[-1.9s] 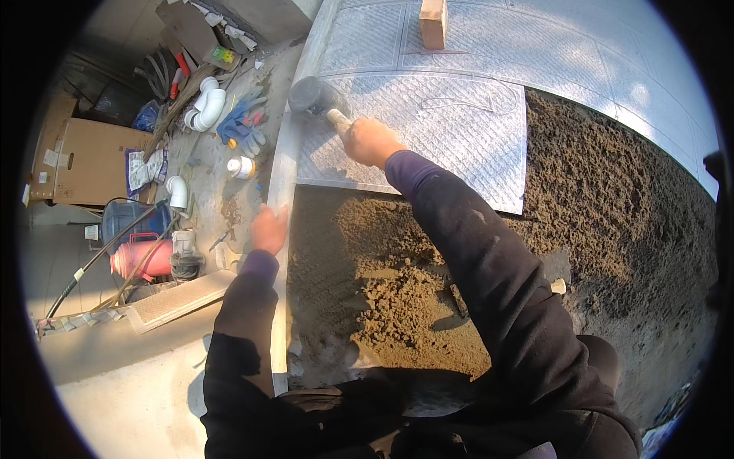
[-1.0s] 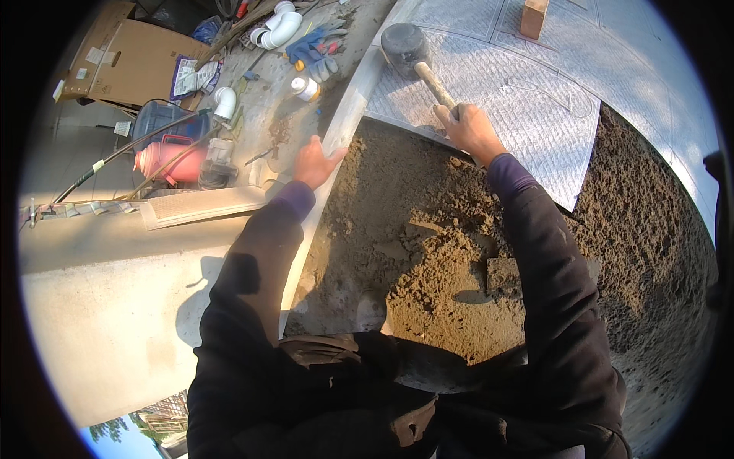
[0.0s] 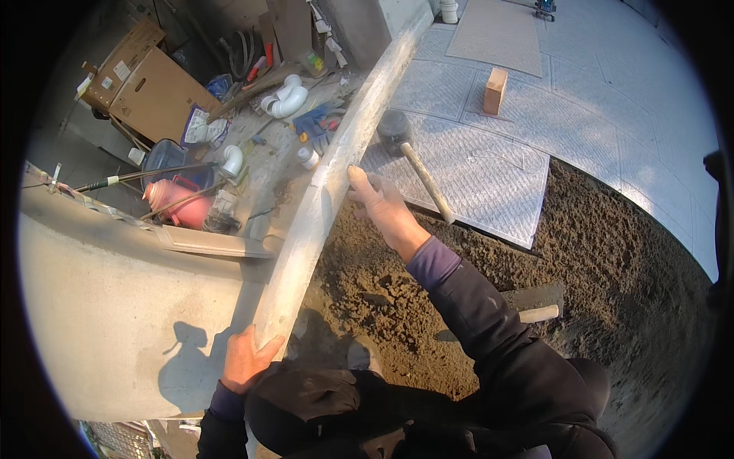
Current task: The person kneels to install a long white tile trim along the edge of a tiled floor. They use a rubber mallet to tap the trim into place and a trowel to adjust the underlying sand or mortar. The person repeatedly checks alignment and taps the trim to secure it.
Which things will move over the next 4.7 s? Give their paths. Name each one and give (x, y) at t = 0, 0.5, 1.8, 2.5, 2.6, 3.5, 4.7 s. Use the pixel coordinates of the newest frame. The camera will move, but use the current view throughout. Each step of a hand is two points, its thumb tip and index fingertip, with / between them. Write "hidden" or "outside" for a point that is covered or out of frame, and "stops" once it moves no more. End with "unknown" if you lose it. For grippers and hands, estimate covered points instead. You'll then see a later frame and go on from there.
long white straightedge bar: (342, 161) (365, 158) (516, 64) (670, 339) (646, 363) (621, 393) (621, 393)
rubber mallet with wooden handle: (409, 154) (409, 154) (409, 154) (409, 154) (409, 154) (409, 154) (365, 154)
left hand: (281, 342)/(265, 338) (310, 306)/(295, 300) (326, 209)/(348, 214) (531, 349)/(554, 295) (556, 368)/(580, 324) (505, 305)/(506, 298) (375, 192)/(345, 170)
right hand: (356, 168)/(360, 178) (313, 252)/(311, 253) (495, 25)/(466, 24) unknown

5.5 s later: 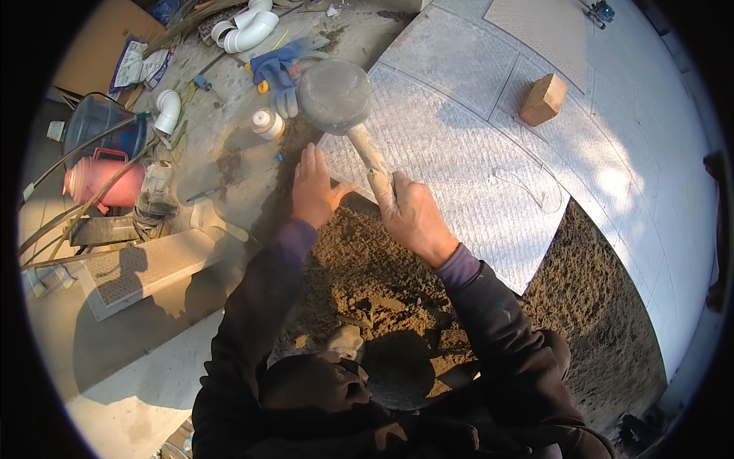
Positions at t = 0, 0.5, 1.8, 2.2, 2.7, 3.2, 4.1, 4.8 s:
rubber mallet with wooden handle: (359, 135) (379, 135) (403, 123) (399, 128) (409, 149) (396, 162) (502, 306) (508, 375)
right hand: (371, 177)/(388, 197) (373, 171)/(383, 192) (391, 164)/(398, 180) (397, 176)/(402, 192) (398, 180)/(406, 198) (392, 189)/(402, 204) (478, 308)/(484, 316) (493, 385)/(505, 377)

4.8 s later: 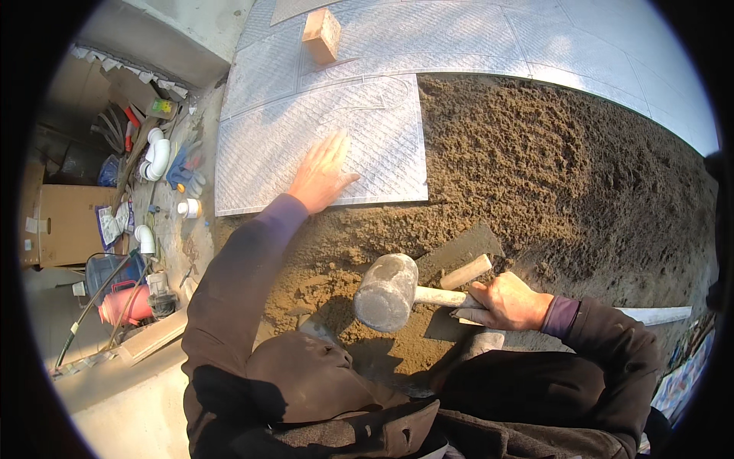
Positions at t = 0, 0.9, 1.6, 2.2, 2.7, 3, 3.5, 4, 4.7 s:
rubber mallet with wooden handle: (419, 295) (486, 153) (522, 197) (526, 131) (534, 136) (515, 128) (524, 128) (496, 120) (575, 171)
left hand: (356, 176)/(346, 138) (517, 202)/(514, 174) (351, 129)/(334, 103) (292, 112)/(272, 103) (288, 116)/(271, 105) unknown
right hand: (466, 317)/(485, 301) (468, 263)/(472, 249) (572, 184)/(553, 164) (559, 125)/(558, 123) (559, 122)/(556, 129) (542, 115)/(539, 124) (545, 113)/(543, 122) (522, 113)/(525, 114) (621, 178)/(602, 170)

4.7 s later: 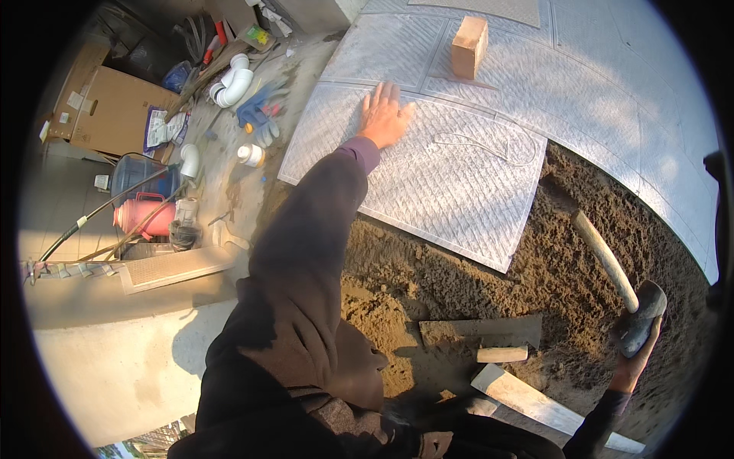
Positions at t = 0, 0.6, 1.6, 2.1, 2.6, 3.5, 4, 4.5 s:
long white straightedge bar: (568, 420) (568, 420) (568, 420) (568, 420) (572, 424) (572, 412) (616, 397) (663, 233)
rubber mallet with wooden handle: (627, 296) (489, 369) (432, 407) (443, 423) hidden hidden hidden (413, 449)
left hand: (408, 106)/(389, 86) (430, 344)/(433, 333) (331, 239)/(315, 208) (417, 360)/(447, 331) (491, 391)/(497, 389) (522, 431)/(531, 408) (494, 412)/(526, 393) (336, 367)/(334, 321)
right hand: (658, 325)/(648, 307) (576, 337)/(578, 290) (487, 396)/(507, 343) (441, 410)/(466, 370) (547, 420)/(531, 422) (588, 448)/(584, 416) (623, 442)/(628, 413) unknown

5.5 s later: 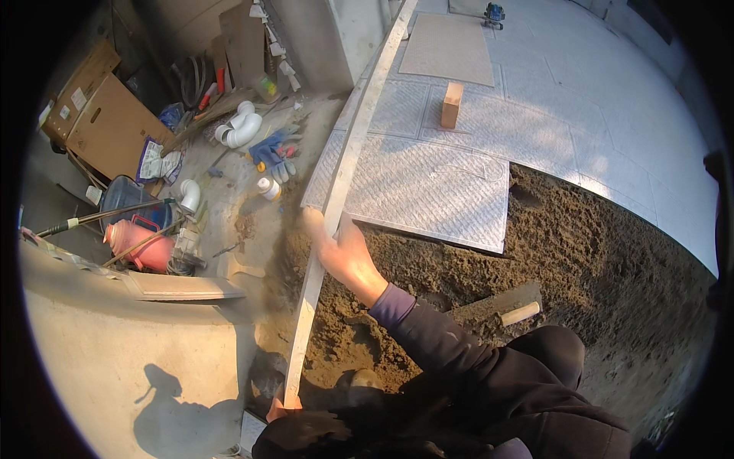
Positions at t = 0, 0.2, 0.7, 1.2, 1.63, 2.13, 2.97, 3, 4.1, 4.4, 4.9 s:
long white straightedge bar: (342, 184) (330, 185) (331, 201) (331, 226) (323, 258) (310, 262) (344, 194) (346, 191) (334, 200) (331, 210) (335, 203)
left hand: (296, 392)/(277, 380) (295, 401)/(279, 391) (311, 409)/(299, 401) (291, 435)/(282, 430) outside (278, 455)/(267, 452) (300, 286)/(270, 269) (303, 280)/(273, 262) (286, 296)/(271, 285) (288, 295)/(272, 284) (306, 266)/(283, 255)
right hand: (308, 214)/(323, 215) (289, 274)/(305, 271) (274, 354)/(290, 346) (277, 370)/(291, 365) (314, 386)/(334, 386) (322, 367)/(333, 370) (399, 379)/(398, 364) (405, 375)/(396, 363) (396, 371)/(389, 353) (398, 367)/(390, 354) (394, 363)/(399, 349)

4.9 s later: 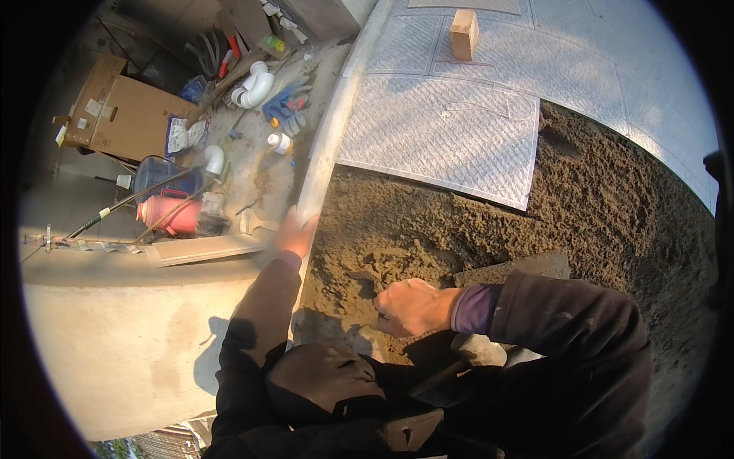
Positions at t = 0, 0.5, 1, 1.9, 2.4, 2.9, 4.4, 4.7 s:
long white straightedge bar: (323, 155) (327, 144) (329, 139) (315, 176) (308, 179) (308, 176) hidden hidden
left hand: (315, 218)/(295, 208) (312, 212)/(299, 201) (315, 206)/(301, 202) (284, 342)/(277, 344) (277, 330)/(263, 317) (301, 246)/(278, 232) unknown
right hand: (378, 329)/(390, 312) (378, 331)/(389, 313) (385, 328)/(391, 312) (382, 317)/(400, 301) (413, 295)/(433, 282) (541, 309)/(541, 304) unknown

